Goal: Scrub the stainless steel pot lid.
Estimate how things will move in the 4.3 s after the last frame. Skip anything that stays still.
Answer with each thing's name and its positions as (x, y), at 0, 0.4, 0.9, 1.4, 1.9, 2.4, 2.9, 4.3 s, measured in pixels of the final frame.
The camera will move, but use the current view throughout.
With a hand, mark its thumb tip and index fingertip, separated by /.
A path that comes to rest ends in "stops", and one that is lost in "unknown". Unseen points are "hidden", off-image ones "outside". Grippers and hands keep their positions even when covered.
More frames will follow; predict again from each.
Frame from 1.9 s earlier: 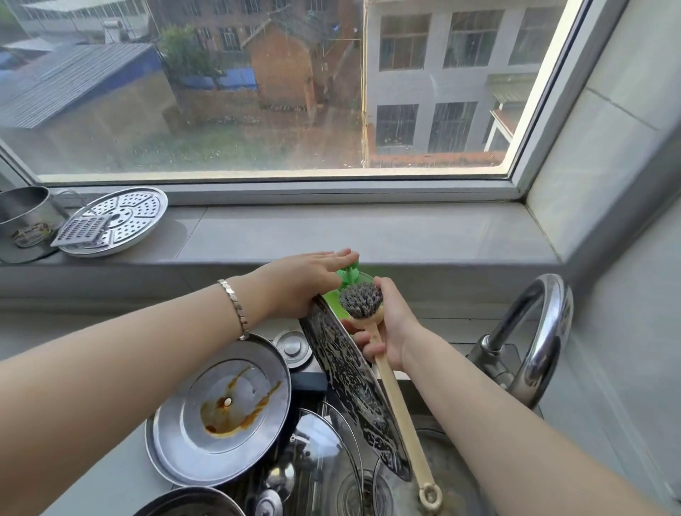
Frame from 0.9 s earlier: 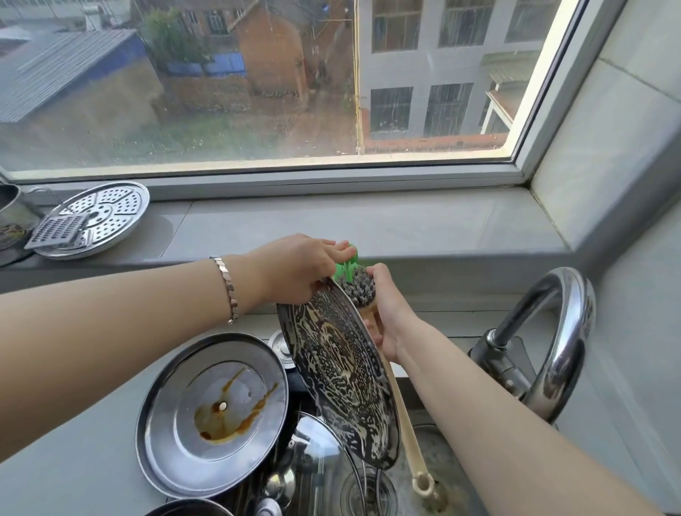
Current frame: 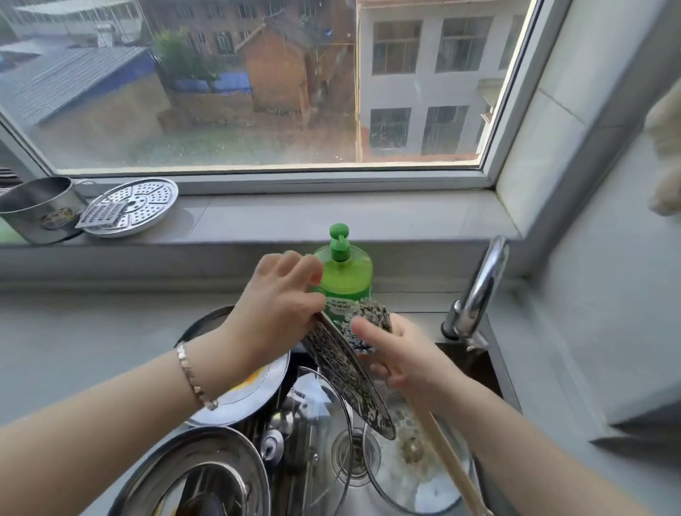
stainless steel pot lid with black knob: (349, 372) (423, 469) (411, 503) outside (411, 496) (398, 483) (372, 458) (359, 447)
long-handled beige dish brush: (413, 399) (488, 476) (496, 474) (495, 474) (499, 454) (451, 428) (468, 506) outside
left hand: (306, 320)/(307, 318) (359, 369)/(367, 367) (384, 432)/(374, 409) (379, 420)/(375, 464) (385, 398)/(387, 455) (347, 382)/(351, 445) (307, 375)/(312, 438) (286, 379)/(291, 441)
right hand: (341, 330)/(347, 336) (414, 453)/(424, 389) (476, 437)/(473, 392) (407, 420)/(407, 378) (410, 397)/(411, 380) (404, 380)/(401, 370) (377, 453)/(369, 415) outside/(336, 506)

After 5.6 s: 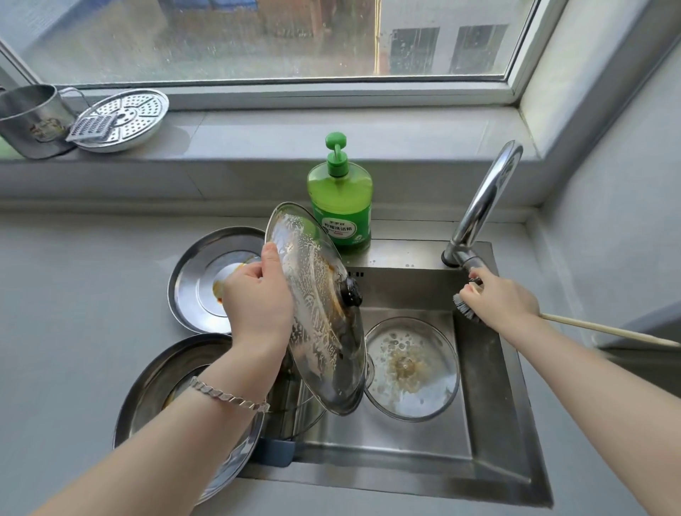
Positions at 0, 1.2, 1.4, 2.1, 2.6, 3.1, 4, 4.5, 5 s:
stainless steel pot lid with black knob: (316, 309) (330, 303) (328, 304) (326, 305) (323, 313) (314, 326) (319, 305) (330, 314) (307, 293)
long-handled beige dish brush: (543, 316) (469, 280) (466, 276) (397, 364) (402, 328) (391, 380) (444, 383) (424, 332) (424, 407)
left hand: (268, 240)/(264, 292) (283, 237)/(278, 284) (281, 239)/(284, 285) (282, 253)/(294, 298) (264, 265)/(294, 293) (262, 278)/(283, 287) (258, 275)/(281, 279) (271, 275)/(290, 284) (244, 269)/(263, 284)
right hand: (471, 283)/(470, 273) (463, 254)/(466, 284) (459, 247)/(456, 275) (349, 347)/(367, 307) (355, 305)/(371, 271) (299, 359)/(310, 306) (366, 365)/(371, 315) (388, 311)/(396, 288) (345, 384)/(349, 342)

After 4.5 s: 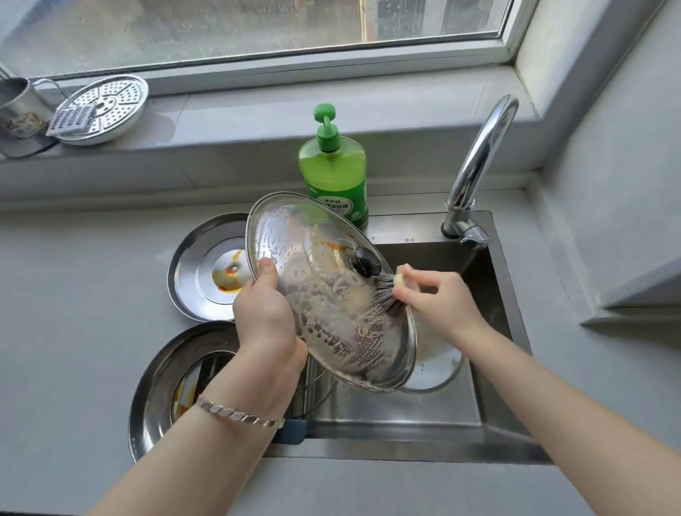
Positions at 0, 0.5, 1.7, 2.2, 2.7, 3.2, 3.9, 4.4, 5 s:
stainless steel pot lid with black knob: (331, 291) (306, 272) (344, 338) (351, 340) (351, 341) (355, 366) (365, 308) (350, 311) (333, 305)
long-handled beige dish brush: (428, 303) (431, 376) (428, 318) (436, 315) (438, 320) (452, 353) (443, 321) (453, 375) (442, 368)
left hand: (268, 256)/(288, 265) (240, 252)/(261, 266) (292, 284)/(314, 309) (299, 284)/(326, 307) (291, 289)/(316, 310) (314, 263)/(315, 289) (328, 303)/(364, 303) (277, 284)/(337, 282) (293, 282)/(331, 286)
right hand: (389, 285)/(397, 261) (350, 359)/(352, 317) (400, 295)/(409, 275) (408, 294)/(415, 278) (415, 298)/(427, 282) (382, 334)/(392, 311) (393, 280)/(419, 276) (353, 333)/(364, 282) (345, 326)/(360, 281)

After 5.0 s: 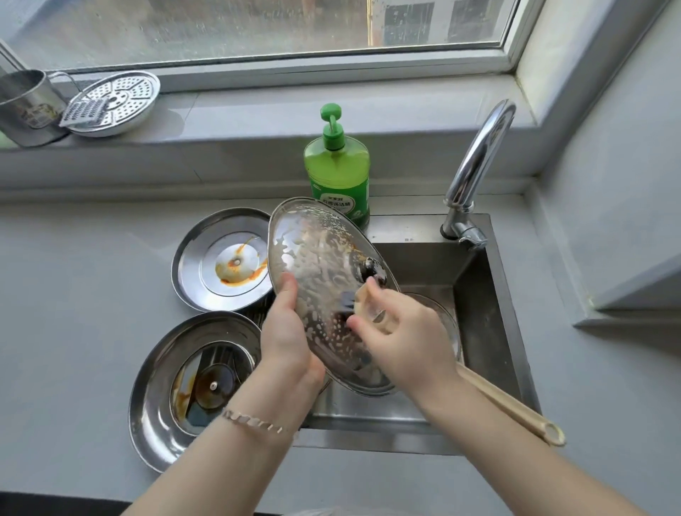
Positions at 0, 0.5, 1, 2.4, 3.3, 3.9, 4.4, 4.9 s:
stainless steel pot lid with black knob: (333, 294) (330, 289) (325, 270) (333, 303) (367, 299) (357, 298) (356, 331) (353, 305)
long-handled beige dish brush: (436, 356) (448, 379) (458, 373) (452, 349) (441, 326) (433, 331) (456, 359) (432, 344)
left hand: (296, 271)/(332, 276) (274, 265)/(307, 265) (270, 257)/(297, 259) (275, 280)/(305, 283) (353, 290)/(362, 288) (293, 271)/(327, 271) (294, 295)/(321, 302) (296, 284)/(319, 286)
right hand: (344, 314)/(360, 272) (356, 376)/(356, 328) (368, 387)/(362, 343) (374, 331)/(380, 289) (397, 268)/(412, 278) (402, 315)/(407, 265) (403, 326)/(381, 302) (382, 310)/(358, 284)

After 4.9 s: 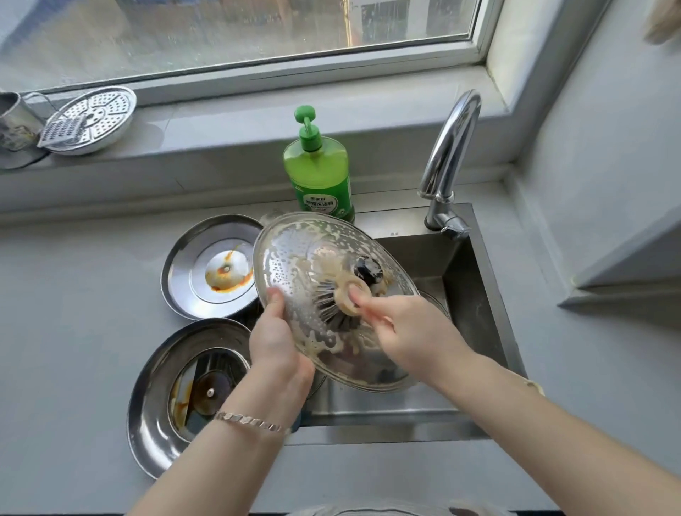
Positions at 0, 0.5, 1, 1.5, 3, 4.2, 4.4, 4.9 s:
stainless steel pot lid with black knob: (338, 300) (300, 291) (311, 282) (301, 285) (333, 324) (324, 289) (323, 284) (301, 272)
long-handled beige dish brush: (415, 332) (434, 379) (399, 363) (406, 364) (472, 318) (421, 310) (405, 319) (426, 324)
left hand: (281, 285)/(304, 284) (240, 279)/(263, 277) (246, 277)/(271, 276) (232, 281)/(258, 276) (253, 293)/(275, 297) (256, 275)/(291, 273) (263, 272)/(293, 269) (243, 268)/(274, 266)
right hand: (365, 303)/(341, 279) (377, 367)/(334, 340) (348, 349)/(313, 325) (383, 360)/(362, 332) (427, 297)/(438, 266) (399, 296)/(387, 273) (383, 310)/(366, 288) (409, 318)/(398, 293)

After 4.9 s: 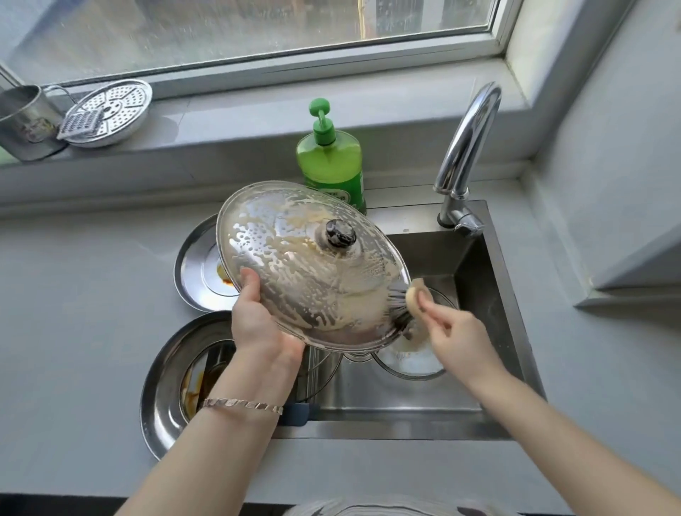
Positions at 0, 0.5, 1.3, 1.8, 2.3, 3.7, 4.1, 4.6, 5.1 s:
stainless steel pot lid with black knob: (314, 266) (309, 272) (346, 303) (409, 313) (379, 329) (379, 339) stops
long-handled beige dish brush: (438, 321) (433, 372) (497, 350) (561, 368) (544, 370) (365, 217) (367, 215) (398, 262) (402, 346)
left hand: (256, 261)/(287, 259) (260, 266)/(284, 265) (308, 259)/(327, 273) (443, 321)/(438, 321) (415, 355)/(420, 342) (333, 107)/(333, 125) (331, 101)/(337, 116) (292, 180)/(296, 170) (214, 378)/(187, 360)
right hand: (421, 315)/(411, 290) (396, 355)/(370, 327) (474, 338)/(467, 322) (518, 323)/(521, 297) (508, 331)/(500, 300) (340, 181)/(331, 175) (344, 179)/(333, 174) (363, 228)/(348, 223) (368, 326)/(356, 325)

